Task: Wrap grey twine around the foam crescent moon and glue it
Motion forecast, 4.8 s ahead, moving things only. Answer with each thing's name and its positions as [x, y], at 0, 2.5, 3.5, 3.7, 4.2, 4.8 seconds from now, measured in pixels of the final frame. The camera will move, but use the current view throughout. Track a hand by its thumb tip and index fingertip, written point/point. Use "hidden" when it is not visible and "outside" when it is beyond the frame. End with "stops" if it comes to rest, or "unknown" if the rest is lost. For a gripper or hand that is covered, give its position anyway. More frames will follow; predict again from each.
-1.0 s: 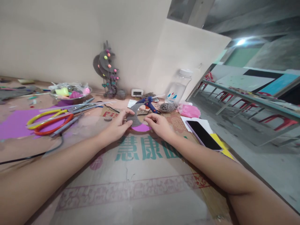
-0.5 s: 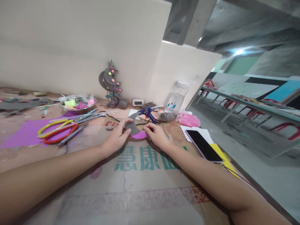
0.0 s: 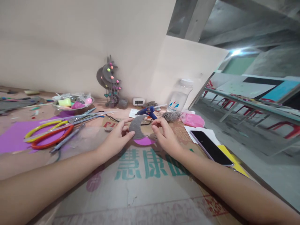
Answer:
strand of grey twine: [151, 126] hidden [149, 137] hidden hidden hidden
left hand: [136, 132]/[136, 121] [136, 131]/[136, 127] [138, 143]/[141, 129] stops

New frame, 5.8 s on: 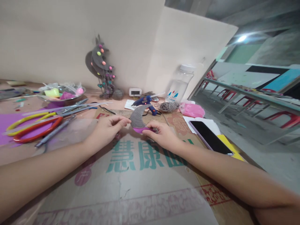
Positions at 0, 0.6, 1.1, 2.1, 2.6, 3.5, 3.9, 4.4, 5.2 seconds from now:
strand of grey twine: [129, 122] [128, 123] [128, 124] [140, 125] [145, 126] [144, 126] [143, 126] [146, 127] hidden
left hand: [130, 120]/[131, 123] [129, 123]/[128, 123] [130, 126]/[128, 124] [133, 129]/[130, 125] [131, 126]/[129, 123] [131, 126]/[130, 122] [132, 126]/[130, 123] [132, 127]/[131, 125] [130, 123]/[130, 120]
right hand: [143, 131]/[144, 134] [143, 132]/[145, 134] [143, 132]/[145, 135] [142, 134]/[144, 138] [148, 124]/[147, 126] [146, 129]/[142, 121] [145, 127]/[143, 126] [147, 125]/[148, 128] [143, 131]/[144, 133]

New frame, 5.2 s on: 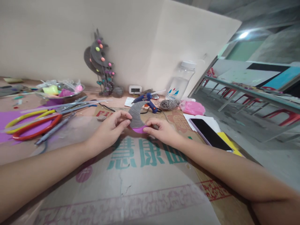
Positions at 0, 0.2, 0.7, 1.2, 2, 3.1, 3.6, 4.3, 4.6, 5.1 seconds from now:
purple foam crescent moon partly wrapped in grey twine: [136, 117] [136, 116] [139, 114] [136, 115] [132, 115] [126, 118] [128, 119] stops
blue hot glue gun: [146, 98] [146, 98] [146, 98] [146, 98] [146, 98] [146, 98] [146, 98] [155, 112] [153, 126] [150, 130]
left hand: [130, 121]/[130, 118] [128, 116]/[128, 111] [130, 123]/[128, 117] [130, 118]/[132, 121] [131, 121]/[132, 125] [129, 114]/[123, 129] [130, 116]/[124, 128] [129, 117]/[124, 126] [128, 115]/[123, 124] [127, 115]/[122, 125]
right hand: [143, 129]/[145, 131] [145, 127]/[146, 129] [147, 124]/[147, 127] [145, 127]/[147, 130] [148, 125]/[145, 128] [157, 109]/[157, 102] [145, 106]/[148, 104] [152, 121]/[152, 121] [148, 134]/[152, 132] [145, 138]/[152, 135]

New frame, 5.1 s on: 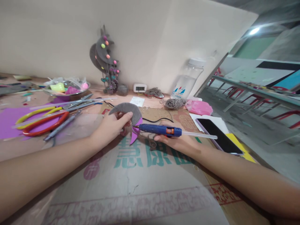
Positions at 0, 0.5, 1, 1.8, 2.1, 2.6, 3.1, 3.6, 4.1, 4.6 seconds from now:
blue hot glue gun: [160, 130] [159, 130] [159, 131] [160, 129] [161, 128] [163, 124] [164, 123] [165, 122] [167, 114] [155, 95]
right hand: [152, 138]/[159, 135] [152, 137]/[160, 137] [152, 138]/[159, 138] [153, 136]/[158, 134] [154, 134]/[158, 132] [156, 130]/[160, 129] [159, 129]/[163, 128] [159, 128]/[162, 127] [162, 119]/[162, 121] [153, 100]/[155, 103]

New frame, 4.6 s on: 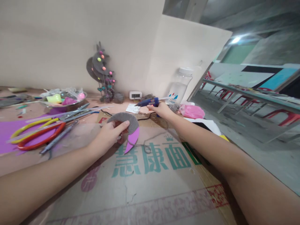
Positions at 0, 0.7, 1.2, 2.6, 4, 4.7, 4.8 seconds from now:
strand of grey twine: [146, 145] [146, 145] [139, 144] [142, 132] [142, 134] [145, 126] [146, 132]
left hand: [132, 122]/[127, 131] [132, 122]/[127, 133] [131, 121]/[126, 131] [133, 127]/[130, 137] [134, 127]/[130, 138] [136, 126]/[132, 135] [135, 126]/[131, 135]
right hand: [148, 107]/[150, 109] [150, 126]/[153, 126] [141, 148]/[139, 144] [145, 130]/[144, 132] [142, 134]/[141, 135] [149, 123]/[143, 125] [149, 123]/[145, 120]

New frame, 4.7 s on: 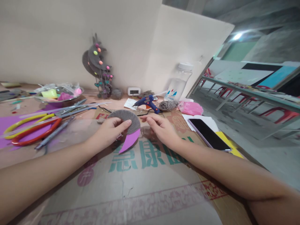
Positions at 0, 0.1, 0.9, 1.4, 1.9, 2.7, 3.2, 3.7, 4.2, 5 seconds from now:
strand of grey twine: [142, 121] [143, 127] [141, 130] [130, 125] [129, 125] [130, 126] [142, 128] [140, 130] [142, 126] [141, 122]
left hand: [133, 121]/[129, 130] [133, 121]/[128, 131] [134, 126]/[126, 136] [132, 122]/[129, 126] [131, 122]/[131, 123] [132, 122]/[128, 124] [134, 124]/[129, 133] [133, 123]/[130, 132] [133, 122]/[129, 131] [130, 117]/[126, 126]
right hand: [146, 119]/[141, 121] [147, 118]/[143, 116] [140, 127]/[141, 133] [143, 122]/[144, 127] [143, 122]/[144, 129] [143, 122]/[143, 128] [142, 125]/[141, 130] [139, 130]/[138, 129] [141, 126]/[138, 128] [144, 122]/[141, 119]

